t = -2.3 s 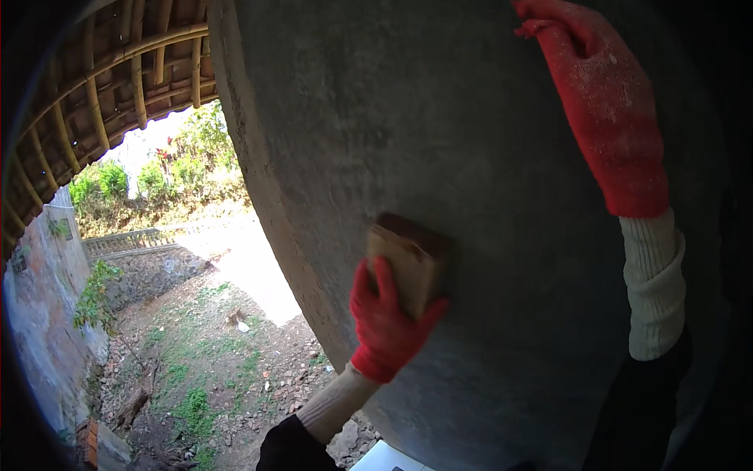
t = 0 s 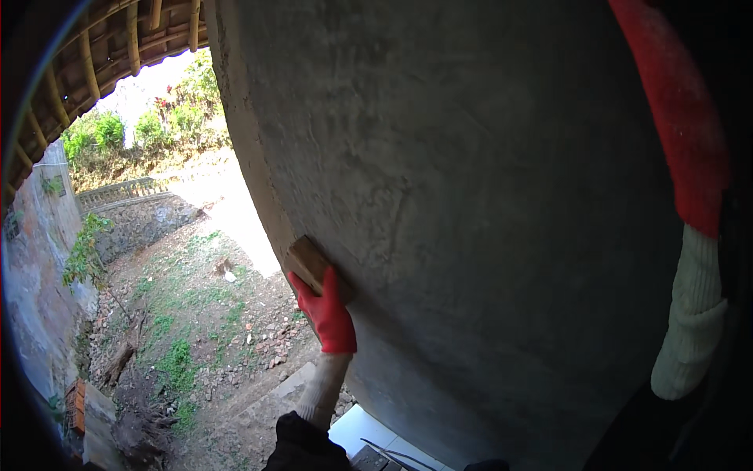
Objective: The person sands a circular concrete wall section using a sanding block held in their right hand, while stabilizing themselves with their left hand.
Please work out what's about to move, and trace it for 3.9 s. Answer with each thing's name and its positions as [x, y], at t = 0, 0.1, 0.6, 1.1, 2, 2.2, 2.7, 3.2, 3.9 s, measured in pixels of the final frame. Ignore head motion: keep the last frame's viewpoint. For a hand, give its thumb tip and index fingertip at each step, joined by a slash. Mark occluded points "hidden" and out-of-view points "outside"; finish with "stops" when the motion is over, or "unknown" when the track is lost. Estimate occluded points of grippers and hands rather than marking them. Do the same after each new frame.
wooden sanding block: [315, 268] [359, 280] [352, 265] [379, 253] [308, 219] [406, 248] [394, 218] [413, 223] outside
left hand: [333, 270]/[293, 266] [396, 303]/[330, 276] [396, 294]/[319, 264] [413, 276]/[323, 239] [336, 228]/[279, 219] [420, 278]/[354, 231] [421, 252]/[328, 197] [433, 266]/[363, 204] outside
right hand: outside [583, 6]/outside [464, 178]/[448, 157] [444, 212]/[422, 171] [443, 202]/[436, 169] [449, 167]/[442, 124] [459, 156]/[453, 129] [470, 149]/[460, 125] [479, 204]/[480, 126]

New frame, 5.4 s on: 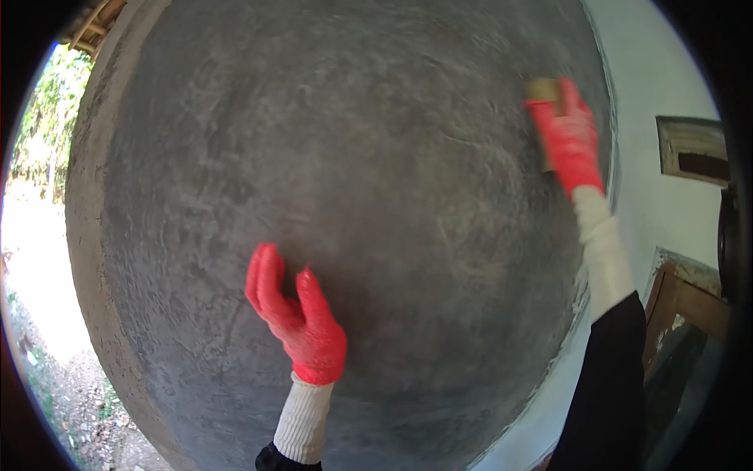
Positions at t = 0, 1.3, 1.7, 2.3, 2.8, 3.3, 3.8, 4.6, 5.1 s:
wooden sanding block: [547, 118] [515, 135] [461, 313] [519, 268] [579, 298] [510, 378] [438, 404] [550, 314] [512, 391]
left hand: [296, 274]/[268, 247] [295, 297]/[267, 261] [285, 287]/[263, 252] [276, 276]/[258, 244] [290, 272]/[273, 238] [282, 264]/[272, 231] [273, 263]/[269, 232] [275, 271]/[274, 237] [286, 265]/[286, 237]
right hand: [537, 97]/[563, 82] [501, 149]/[523, 93] [467, 334]/[469, 296] [504, 278]/[543, 239] [566, 285]/[601, 273] [493, 379]/[534, 367] [421, 414]/[447, 398] [533, 321]/[576, 297] [492, 384]/[537, 365]

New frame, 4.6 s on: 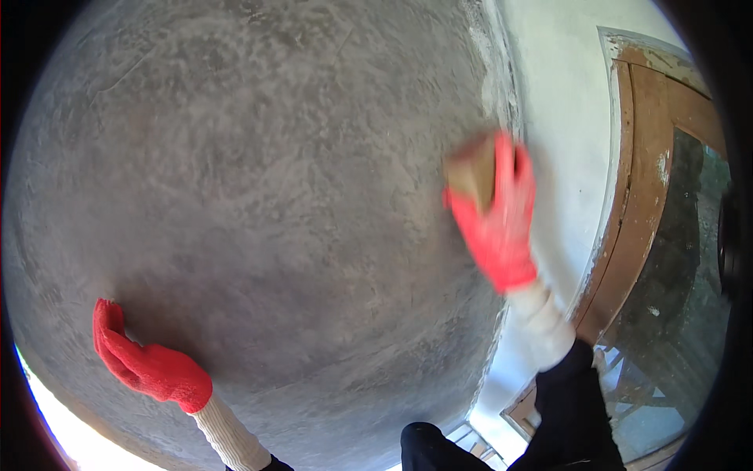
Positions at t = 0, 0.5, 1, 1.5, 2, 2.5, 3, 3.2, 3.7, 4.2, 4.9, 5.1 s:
wooden sanding block: [474, 172] [475, 287] [451, 9] [410, 166] [440, 320] [385, 52] [321, 188] [290, 49] [319, 318] [328, 378] [293, 397] [230, 360]
right hand: [456, 189]/[503, 134] [448, 286]/[493, 244] [431, 6]/outside [400, 190]/[443, 106] [410, 323]/[449, 281] [347, 55]/outside [305, 226]/[316, 119] [262, 50]/outside [315, 326]/[304, 276] [310, 373]/[309, 349] [280, 395]/[266, 381] [228, 375]/[202, 350]

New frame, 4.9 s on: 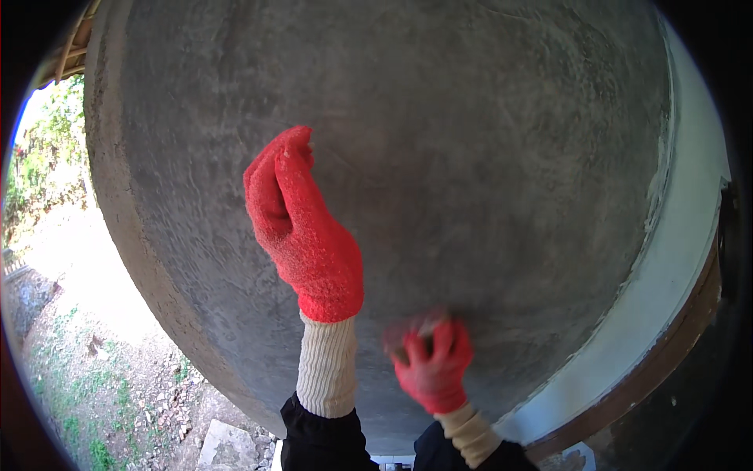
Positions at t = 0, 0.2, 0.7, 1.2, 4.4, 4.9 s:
wooden sanding block: [420, 338] [404, 277] [368, 233] [344, 29] [143, 122] [180, 249]
left hand: [283, 156]/[299, 134] [281, 166]/[288, 139] [432, 292]/[392, 250] [400, 107]/[362, 44] [163, 129]/[123, 105] [202, 257]/[160, 226]
right hand: [400, 333]/[411, 312] [379, 292]/[391, 255] [370, 260]/[372, 198] [376, 100]/[379, 66] unknown

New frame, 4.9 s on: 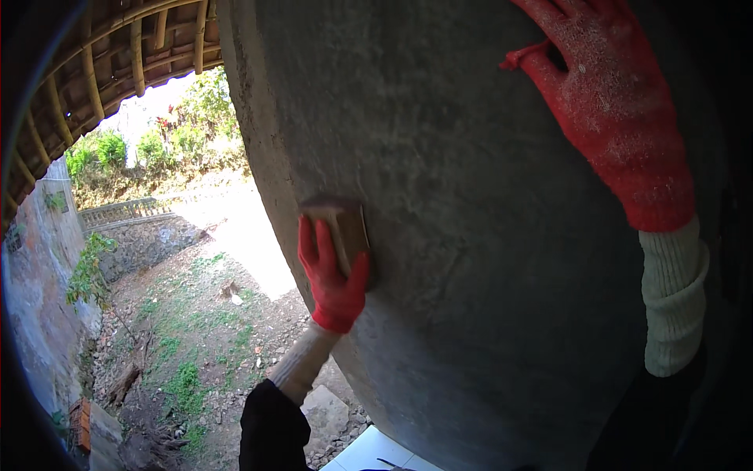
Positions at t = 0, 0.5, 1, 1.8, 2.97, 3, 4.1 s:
wooden sanding block: [338, 241] [360, 311] [326, 156] [355, 282] [392, 168] [404, 203] [369, 176]
left hand: [361, 252]/[318, 216] [380, 316]/[340, 287] [356, 172]/[299, 134] [376, 285]/[330, 247] [413, 174]/[338, 120] [426, 218]/[347, 162] [397, 179]/[328, 140]

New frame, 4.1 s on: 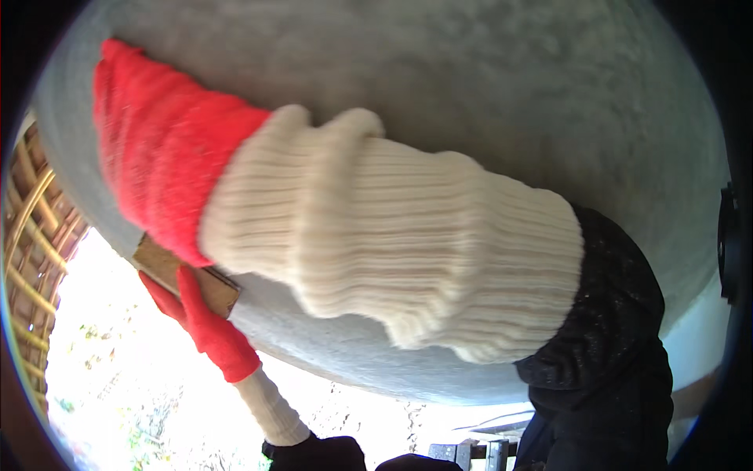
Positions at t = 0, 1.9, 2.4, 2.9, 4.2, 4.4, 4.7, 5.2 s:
wooden sanding block: [185, 276] [433, 242] [501, 35] [658, 323] [694, 277] [662, 329] hidden [697, 281]
left hand: [191, 271]/[153, 269] [447, 269]/[364, 212] [310, 287]/[310, 117] [313, 226]/[212, 181] [402, 183]/[324, 131] [399, 185]/[321, 133] [475, 257]/[438, 207] [507, 336]/[499, 317]
right hand: [156, 153]/[124, 130] [442, 267]/[478, 126] unknown

